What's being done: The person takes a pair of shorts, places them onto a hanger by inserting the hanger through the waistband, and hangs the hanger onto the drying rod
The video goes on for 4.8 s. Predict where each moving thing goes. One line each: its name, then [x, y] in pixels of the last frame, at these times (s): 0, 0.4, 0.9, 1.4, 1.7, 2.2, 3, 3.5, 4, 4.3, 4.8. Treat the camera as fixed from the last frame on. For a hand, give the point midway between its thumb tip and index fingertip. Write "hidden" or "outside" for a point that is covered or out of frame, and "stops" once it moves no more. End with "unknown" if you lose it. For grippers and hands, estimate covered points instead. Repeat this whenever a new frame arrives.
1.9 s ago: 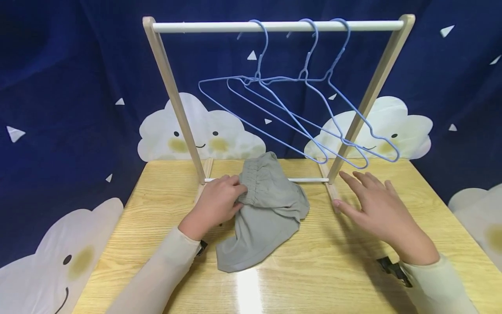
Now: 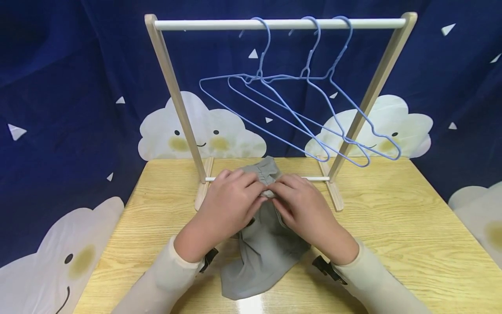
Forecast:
gray drawstring shorts: [264, 231] [265, 232] [267, 232] [270, 231] [272, 231] [274, 231] [276, 231] [279, 230] [281, 224] [284, 220] [285, 217]
left hand: [267, 192] [265, 190] [266, 186] [265, 187] [263, 185] [260, 186] [253, 191] [245, 192] [233, 179] [229, 173] [221, 171]
right hand: [270, 194] [272, 191] [282, 185] [293, 181] [299, 179] [307, 175] [309, 177] [318, 171] [333, 164] [343, 160] [356, 156]

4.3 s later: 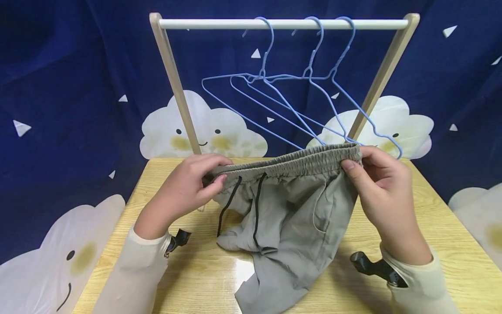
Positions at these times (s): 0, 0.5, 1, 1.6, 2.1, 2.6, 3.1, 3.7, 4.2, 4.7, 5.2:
gray drawstring shorts: [285, 219] [287, 215] [286, 215] [287, 216] [286, 216] [286, 214] [287, 217] [281, 222] [277, 227] [274, 229] [271, 232]
left hand: [231, 172] [223, 169] [226, 178] [218, 184] [212, 184] [209, 179] [203, 177] [196, 162] [200, 166] [207, 172] [216, 178]
right hand: [345, 160] [358, 156] [359, 154] [360, 153] [361, 152] [363, 152] [366, 158] [350, 188] [338, 206] [331, 216] [328, 202]

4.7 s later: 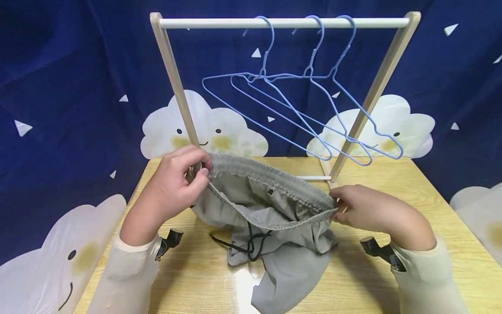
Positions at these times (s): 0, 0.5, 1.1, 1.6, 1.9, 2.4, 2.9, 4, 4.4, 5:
blue wire hanger: [264, 99] [264, 99] [264, 99] [259, 96] [264, 98] [263, 99] [265, 86] [292, 105] [294, 132] [302, 145]
left hand: [208, 171] [217, 177] [219, 178] [220, 178] [220, 179] [220, 179] [219, 179] [218, 176] [218, 175] [215, 172]
right hand: [332, 216] [329, 202] [327, 125] [298, 122] [291, 129] [295, 134] [302, 126] [327, 154] [329, 170] [342, 181]

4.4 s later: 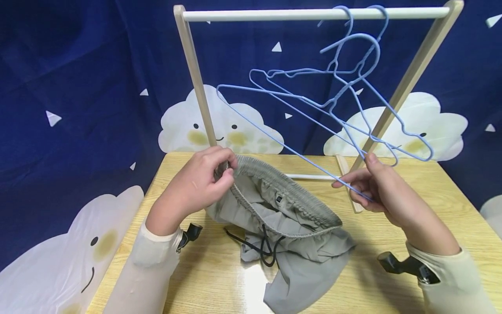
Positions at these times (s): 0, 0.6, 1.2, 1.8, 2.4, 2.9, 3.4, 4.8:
blue wire hanger: [316, 129] [323, 144] [326, 152] [333, 157] [327, 172] [322, 175] [324, 173] [312, 177]
left hand: [234, 171] [232, 168] [228, 166] [223, 162] [221, 161] [232, 166] [237, 156] [250, 169]
right hand: [351, 171] [364, 183] [375, 188] [388, 191] [388, 198] [379, 201] [381, 199] [364, 203]

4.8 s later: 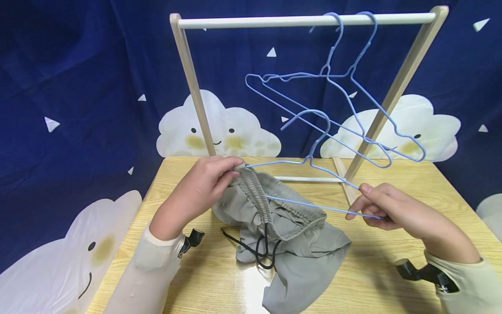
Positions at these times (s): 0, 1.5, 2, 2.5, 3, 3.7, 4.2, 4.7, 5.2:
blue wire hanger: [306, 179] [283, 189] [278, 193] [277, 195] [275, 192] [274, 191] [262, 182] [255, 178] [253, 176]
left hand: [245, 171] [254, 177] [258, 181] [259, 182] [256, 181] [254, 179] [244, 173] [238, 170] [235, 169]
right hand: [358, 204] [336, 210] [330, 213] [331, 211] [337, 199] [312, 221] [330, 222] [353, 215] [369, 208]

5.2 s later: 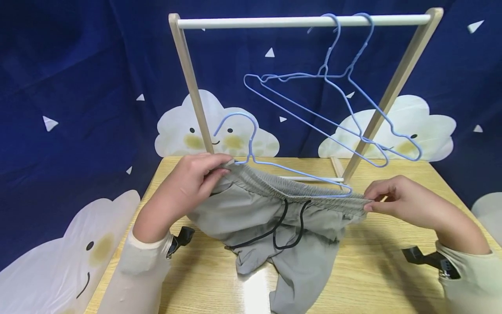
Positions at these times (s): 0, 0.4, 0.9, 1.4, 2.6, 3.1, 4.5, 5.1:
gray drawstring shorts: [278, 227] [280, 228] [282, 228] [283, 231] [288, 237] [290, 238] [303, 233] [303, 233]
blue wire hanger: [251, 175] [252, 178] [256, 183] [267, 188] [282, 193] [286, 195] [319, 181] [311, 178]
left hand: [233, 169] [234, 172] [239, 174] [248, 178] [266, 181] [272, 184] [250, 179] [246, 175]
right hand: [366, 207] [376, 201] [373, 189] [352, 186] [303, 182] [294, 185] [330, 168] [326, 168]

